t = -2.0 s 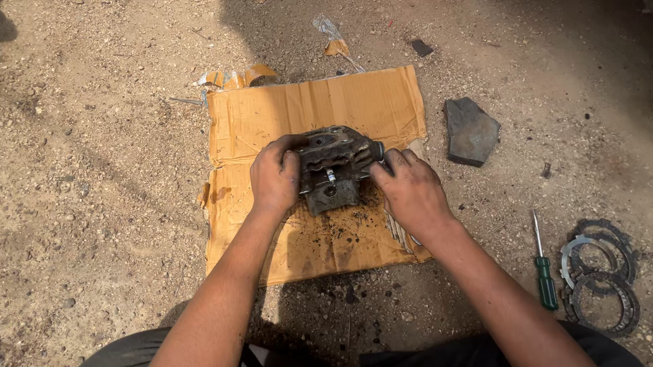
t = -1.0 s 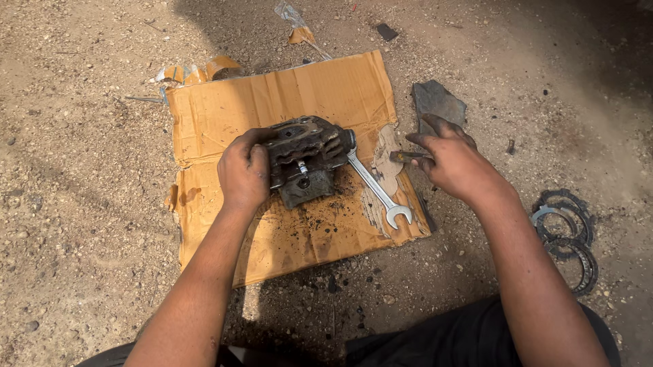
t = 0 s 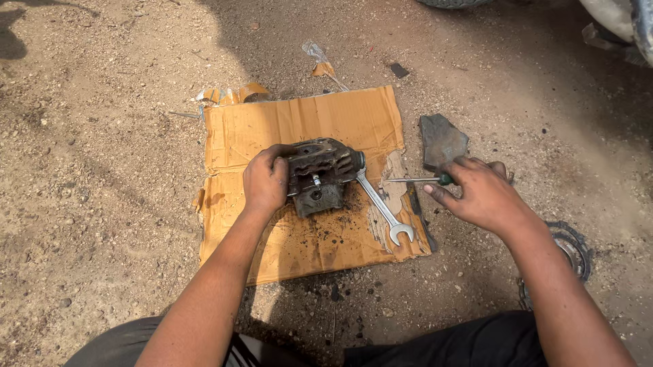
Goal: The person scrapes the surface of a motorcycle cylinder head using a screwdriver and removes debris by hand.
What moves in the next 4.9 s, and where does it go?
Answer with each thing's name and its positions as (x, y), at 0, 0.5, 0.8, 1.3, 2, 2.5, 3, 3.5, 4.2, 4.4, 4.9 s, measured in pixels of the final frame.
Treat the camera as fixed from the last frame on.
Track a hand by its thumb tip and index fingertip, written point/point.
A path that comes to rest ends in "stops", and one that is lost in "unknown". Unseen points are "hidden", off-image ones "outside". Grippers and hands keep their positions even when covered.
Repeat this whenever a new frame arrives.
green-handled screwdriver: (441, 179) (402, 160) (402, 160) (391, 173) (411, 173) (398, 181) (387, 187) (408, 195) (397, 165) (391, 153) (347, 147)
right hand: (434, 192)/(445, 174) (389, 170)/(405, 155) (387, 167)/(402, 156) (375, 178)/(390, 181) (414, 153)/(407, 168) (395, 164)/(411, 181) (386, 173)/(405, 195) (400, 193)/(404, 180) (406, 173)/(385, 168) (398, 163)/(380, 161) (361, 155)/(335, 164)

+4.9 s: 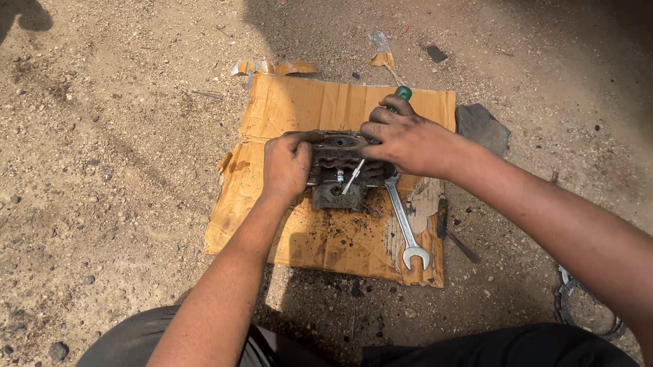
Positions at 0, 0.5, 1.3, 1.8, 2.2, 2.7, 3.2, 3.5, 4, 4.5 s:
green-handled screwdriver: (377, 136) (438, 192) (404, 169) (414, 144) (418, 141) (419, 143) (432, 154) (429, 148) (405, 138) (420, 147)
right hand: (389, 145)/(360, 153) (417, 195)/(427, 181) (411, 191)/(404, 164) (406, 162)/(398, 153) (402, 159)/(390, 146) (391, 165)/(399, 151) (405, 166)/(422, 158) (413, 163)/(416, 156) (383, 148)/(385, 136) (378, 143)/(394, 140)

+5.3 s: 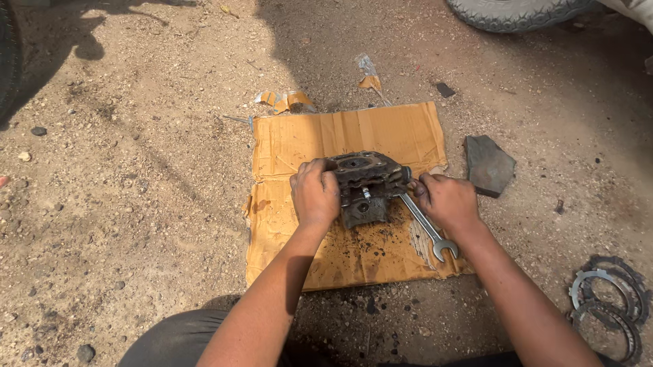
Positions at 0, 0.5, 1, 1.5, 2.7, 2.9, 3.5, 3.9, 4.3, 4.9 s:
green-handled screwdriver: (424, 186) (386, 258) (390, 259) (412, 207) (359, 192) (349, 188) (367, 189) (368, 185) (393, 184) (380, 187)
silver open-ended wrench: (422, 220) (422, 220) (422, 220) (422, 220) (422, 220) (422, 220) (411, 217) (427, 220) outside (502, 205)
left hand: (327, 171)/(334, 167) (333, 172)/(337, 168) (328, 172)/(333, 168) (328, 171)/(333, 167) (379, 189)/(369, 153) (364, 183)/(366, 172) (371, 192)/(377, 178) (371, 188)/(375, 171) (385, 195)/(396, 173) (374, 196)/(386, 176)
right hand: (412, 177)/(420, 176) (408, 273)/(410, 247) (417, 274)/(406, 253) (421, 229)/(424, 209) (353, 163)/(357, 133) (333, 158)/(337, 112) (420, 252)/(431, 229) (443, 243)/(449, 245) (569, 219)/outside (499, 238)/(510, 208)

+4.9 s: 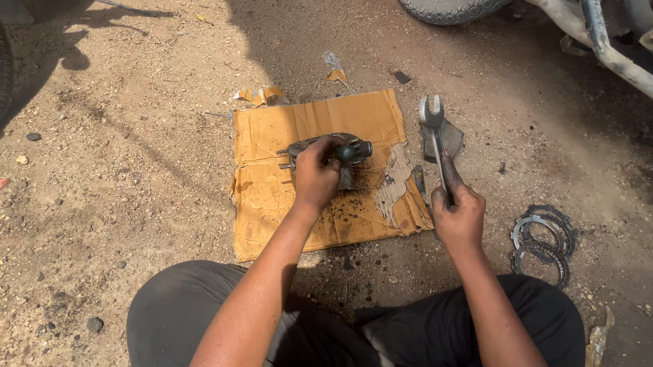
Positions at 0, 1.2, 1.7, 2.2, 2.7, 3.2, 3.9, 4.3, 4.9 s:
green-handled screwdriver: (339, 154) (305, 141) (318, 142) (339, 142) (336, 145) (346, 153) (304, 141) (315, 142) hidden
silver open-ended wrench: (441, 163) (444, 190) (441, 181) (360, 146) (385, 115) (435, 122) (425, 182) (425, 180) (376, 162)
left hand: (335, 162)/(342, 144) (313, 147)/(310, 139) (324, 150)/(325, 142) (333, 154)/(340, 136) (329, 152)/(336, 134) (330, 162)/(341, 141) (314, 142)/(310, 137) (322, 148)/(324, 142) (336, 156)/(346, 139)
right hand: (439, 189)/(446, 163) (435, 203)/(448, 186) (430, 198)/(439, 182) (371, 187)/(365, 149) (394, 179)/(392, 128) (402, 168)/(424, 134) (419, 206)/(421, 190) (420, 205)/(422, 187) (372, 207)/(369, 179)

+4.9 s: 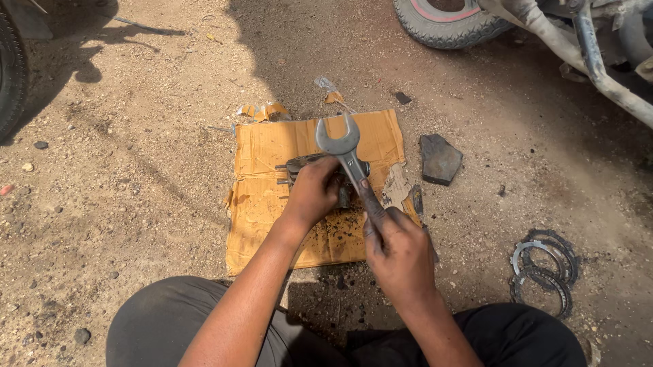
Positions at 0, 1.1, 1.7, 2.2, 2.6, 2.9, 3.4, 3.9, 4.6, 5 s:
motorcycle cylinder head: (331, 180) (331, 180) (331, 180) (331, 180) (331, 180) (331, 180) (332, 178) (319, 139) (329, 144) (327, 144)
green-handled screwdriver: hidden (321, 174) (295, 174) (356, 176) (276, 171) (375, 188) (365, 210) stops
silver open-ended wrench: (362, 186) (520, 176) (507, 204) (426, 199) (388, 201) (371, 192) stops
left hand: (336, 172)/(346, 156) (327, 181)/(332, 175) (307, 174)/(294, 172) (364, 182)/(367, 159) (290, 148)/(290, 154) (380, 179)/(377, 168) (304, 155)/(309, 166) (292, 158)/(270, 108) (305, 162)/(297, 135) (291, 164)/(295, 130)
right hand: (369, 226)/(366, 197) (492, 209)/(532, 176) (480, 211)/(516, 178) (421, 214)/(436, 187) (390, 207)/(396, 187) (374, 211)/(372, 212) (369, 164)/(366, 174) (356, 168)/(365, 145) (356, 182)/(368, 150) (352, 184)/(365, 151)

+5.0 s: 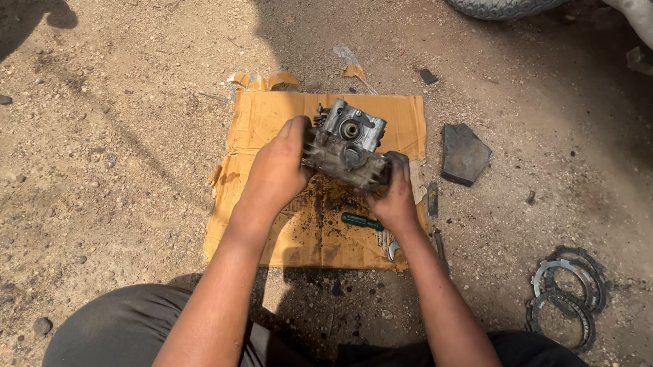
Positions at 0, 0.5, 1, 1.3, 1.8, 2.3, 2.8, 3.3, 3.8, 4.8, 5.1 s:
motorcycle cylinder head: (344, 149) (336, 149) (321, 171) (319, 151) (325, 150) (330, 153) (327, 157) (324, 156) (319, 156) stops
green-handled screwdriver: (379, 225) (379, 225) (379, 225) (379, 225) (367, 228) (443, 173) (445, 172) (412, 149) (369, 162) (408, 158) (400, 175)
left hand: (299, 163)/(307, 125) (319, 171)/(312, 135) (326, 158)/(296, 140) (317, 150)/(291, 138) (312, 152)/(289, 153) (298, 148)/(285, 162) (303, 152)/(289, 169) (302, 152)/(291, 166) (301, 150)/(292, 168) (289, 145)/(278, 168) (296, 146)/(285, 170)
right hand: (367, 188)/(385, 153) (356, 199)/(377, 169) (359, 182)/(369, 172) (368, 161)/(385, 153) (365, 247)/(362, 231) (446, 185)/(445, 163) (463, 160)/(461, 173) (498, 125)/(452, 151) (462, 144)/(429, 157) (493, 161)/(448, 166) (496, 181)/(453, 183)

